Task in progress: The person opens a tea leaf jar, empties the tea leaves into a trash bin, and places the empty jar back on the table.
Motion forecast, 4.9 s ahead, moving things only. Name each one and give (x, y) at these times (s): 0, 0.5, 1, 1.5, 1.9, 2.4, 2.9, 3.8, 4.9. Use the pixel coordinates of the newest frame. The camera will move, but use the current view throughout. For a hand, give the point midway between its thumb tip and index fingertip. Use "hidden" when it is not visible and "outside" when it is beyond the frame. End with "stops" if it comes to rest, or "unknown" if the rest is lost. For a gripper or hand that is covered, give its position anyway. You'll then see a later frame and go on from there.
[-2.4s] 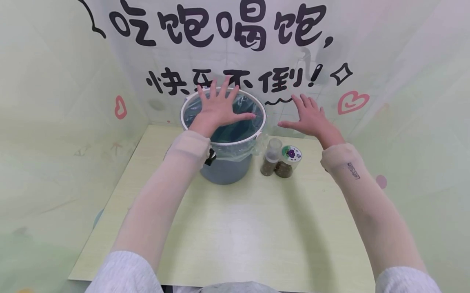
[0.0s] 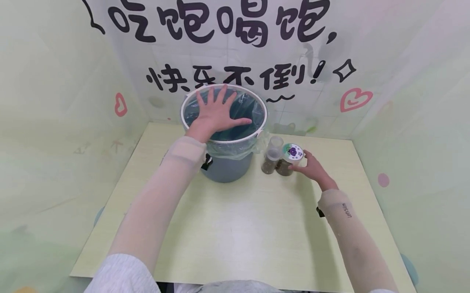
clear tea leaf jar: (288, 162) (288, 162) (287, 162) (287, 162) (289, 161) (295, 154) (300, 145) (298, 126) (282, 135)
jar lid with purple flower label: (293, 151) (293, 152) (292, 151) (292, 152) (294, 150) (301, 143) (307, 133) (303, 109) (283, 115)
right hand: (291, 158) (287, 160) (286, 160) (284, 159) (287, 158) (293, 151) (298, 143) (295, 122) (278, 128)

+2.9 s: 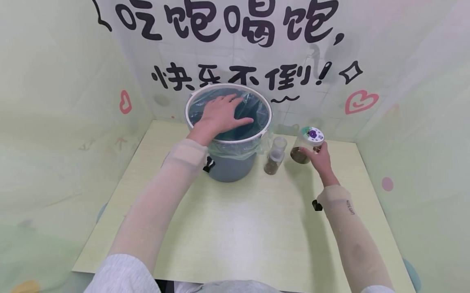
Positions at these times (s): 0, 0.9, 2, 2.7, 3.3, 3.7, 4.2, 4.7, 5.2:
clear tea leaf jar: (305, 146) (304, 128) (287, 137) (284, 151) (281, 158) (279, 163) (277, 163) (276, 162) (277, 150)
jar lid with purple flower label: (312, 134) (310, 111) (289, 118) (285, 131) (276, 138) (270, 147) (267, 149) (265, 148) (265, 134)
left hand: (241, 109) (252, 108) (281, 121) (285, 134) (278, 140) (271, 149) (268, 150) (265, 149) (265, 134)
right hand: (302, 144) (300, 123) (283, 129) (282, 146) (286, 152) (284, 158) (283, 160) (280, 158) (281, 145)

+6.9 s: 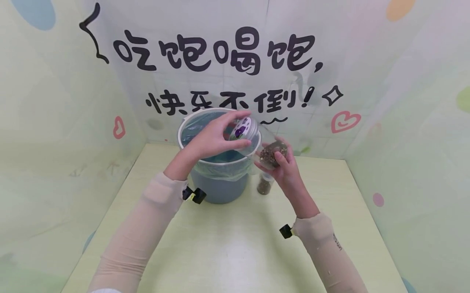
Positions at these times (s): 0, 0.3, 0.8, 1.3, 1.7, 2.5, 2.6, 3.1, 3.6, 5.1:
jar lid with purple flower label: (243, 130) (242, 131) (240, 135) (239, 136) (240, 136) (240, 139) (240, 139) (240, 139) stops
left hand: (244, 128) (243, 127) (243, 138) (240, 133) (239, 132) (240, 139) (240, 139) (239, 135) (240, 142) (238, 139)

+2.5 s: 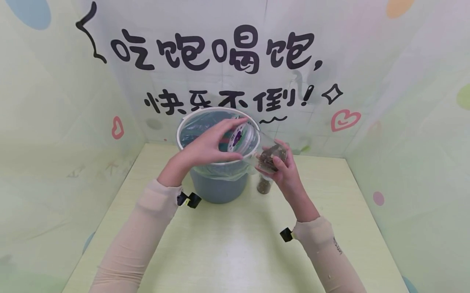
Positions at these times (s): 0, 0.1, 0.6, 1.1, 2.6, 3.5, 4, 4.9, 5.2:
jar lid with purple flower label: (239, 138) (239, 138) (239, 139) (239, 141) (238, 142) (240, 144) (238, 144) (229, 137) (222, 136)
left hand: (239, 139) (239, 138) (238, 134) (239, 141) (238, 139) (240, 144) (238, 142) (227, 136) (220, 135)

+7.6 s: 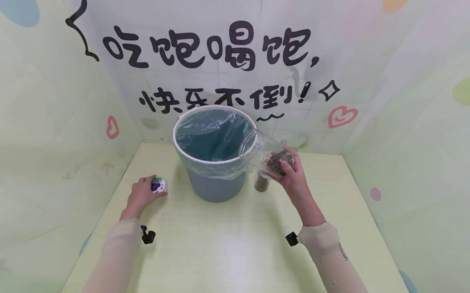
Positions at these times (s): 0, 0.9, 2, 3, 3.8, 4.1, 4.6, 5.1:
clear tea leaf jar: (267, 154) (268, 154) (269, 154) (269, 142) (271, 120) (266, 115) (261, 112) (258, 114)
jar lid with purple flower label: (158, 186) (160, 197) stops
left hand: (155, 184) (157, 196) (159, 141) (176, 138) stops
right hand: (276, 151) (277, 151) (278, 151) (279, 139) (278, 114) (273, 108) (269, 104) (265, 103)

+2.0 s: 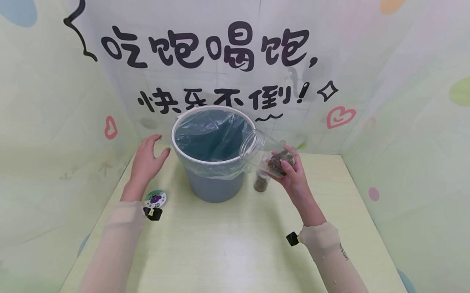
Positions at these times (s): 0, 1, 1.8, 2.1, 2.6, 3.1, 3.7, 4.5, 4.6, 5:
clear tea leaf jar: (268, 155) (268, 143) (270, 120) (265, 115) (260, 113) (257, 114) (256, 116) stops
left hand: (158, 142) (175, 138) stops
right hand: (277, 151) (278, 139) (277, 114) (272, 108) (268, 104) (264, 103) (263, 105) (260, 106) stops

